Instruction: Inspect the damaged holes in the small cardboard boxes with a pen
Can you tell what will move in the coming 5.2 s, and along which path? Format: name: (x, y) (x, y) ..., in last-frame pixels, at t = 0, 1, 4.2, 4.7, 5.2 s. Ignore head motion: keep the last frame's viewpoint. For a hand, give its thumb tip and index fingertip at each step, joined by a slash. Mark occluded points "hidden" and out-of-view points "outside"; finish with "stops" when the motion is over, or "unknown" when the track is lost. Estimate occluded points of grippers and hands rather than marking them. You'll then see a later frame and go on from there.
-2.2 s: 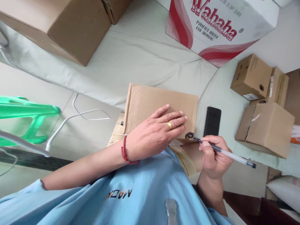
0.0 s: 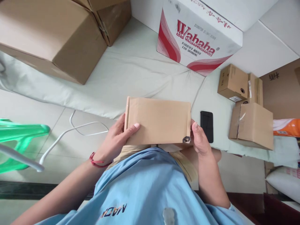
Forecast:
small cardboard box with a corner hole: (158, 121) (251, 122) (233, 112) stops
taped cardboard box with a hole in its end: (54, 38) (54, 38) (152, 103) (156, 101) (155, 101)
right hand: (192, 123)/(180, 116) (247, 143)/(261, 139) (195, 132)/(194, 131) (186, 113)/(180, 108) (195, 112)/(188, 110)

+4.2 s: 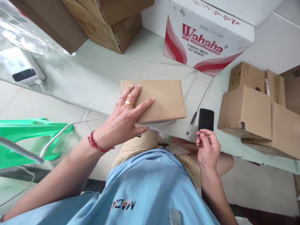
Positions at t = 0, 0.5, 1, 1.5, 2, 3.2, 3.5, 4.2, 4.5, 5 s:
taped cardboard box with a hole in its end: (154, 101) (161, 99) (163, 99) (154, 99) (157, 103) (170, 110) (175, 108) (157, 104) (161, 108) (175, 110)
left hand: (151, 126)/(153, 101) (118, 111)/(135, 109) (126, 112)/(138, 108) (124, 108)/(130, 107) (119, 104)/(132, 105) (132, 106)/(140, 105) (138, 119)/(148, 118) (130, 117)/(127, 106) (129, 117)/(133, 110) (117, 117)/(131, 112)
right hand: (201, 133)/(201, 132) (191, 113)/(186, 108) (201, 112)/(194, 110) (187, 131)/(189, 116) (184, 144)/(186, 126) (196, 132)/(198, 118) (206, 129)/(201, 120) (186, 145)/(192, 124) (177, 145)/(182, 130) (207, 133)/(216, 120)

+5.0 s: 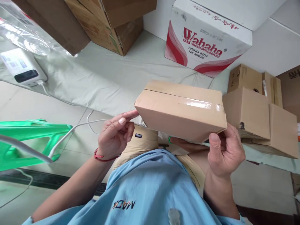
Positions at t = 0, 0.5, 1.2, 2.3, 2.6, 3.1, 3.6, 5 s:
taped cardboard box with a hole in its end: (180, 111) (186, 100) (187, 104) (185, 101) (183, 103) (182, 102) stops
black gel pen: (198, 116) (198, 116) hidden (277, 113) (247, 81) (251, 77) (246, 77) (257, 74)
left hand: (123, 118)/(136, 113) (163, 141)/(169, 136) (191, 135)/(193, 121) (197, 125)/(211, 114) (196, 123)/(204, 113) (196, 123)/(204, 110) (195, 123)/(203, 111) (196, 123)/(202, 112)
right hand: (209, 133)/(218, 120) (198, 127)/(185, 116) (194, 126)/(195, 125) outside/(242, 81) (208, 68)/(206, 78) (210, 80)/(208, 84) (209, 80)/(206, 86) (216, 76)/(214, 81)

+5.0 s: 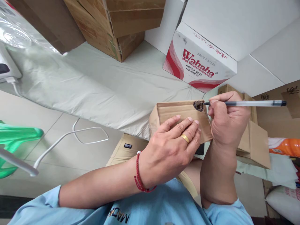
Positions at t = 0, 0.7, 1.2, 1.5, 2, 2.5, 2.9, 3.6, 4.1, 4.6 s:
black gel pen: (245, 104) (239, 101) (237, 101) (238, 101) (242, 102) (240, 102) (239, 102) (237, 102) (237, 125) (227, 121)
right hand: (213, 101)/(212, 105) (208, 99)/(205, 104) (207, 98)/(205, 104) (208, 98)/(204, 103) (213, 100)/(211, 103) (211, 99)/(208, 103) (211, 98)/(208, 102) (209, 98)/(207, 102) (218, 110)/(221, 106) (208, 109)/(210, 108)

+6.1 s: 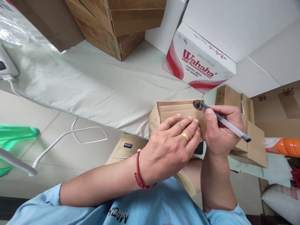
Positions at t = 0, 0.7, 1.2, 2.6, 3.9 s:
taped cardboard box with a hole in its end: (179, 121) (179, 120) (183, 121) (184, 125) (182, 124)
black gel pen: hidden hidden (213, 145) (195, 155) (195, 155)
black smartphone: (199, 149) (199, 149) (199, 149) (202, 143) (260, 160)
left hand: (194, 140)/(201, 129) (194, 140)/(200, 130) (194, 141)/(200, 130) (168, 158)/(159, 110) (170, 145)/(159, 116)
right hand: (209, 110)/(209, 109) (214, 113)/(213, 114) (206, 135)/(203, 132) (193, 147)/(204, 141) (209, 152)/(236, 137)

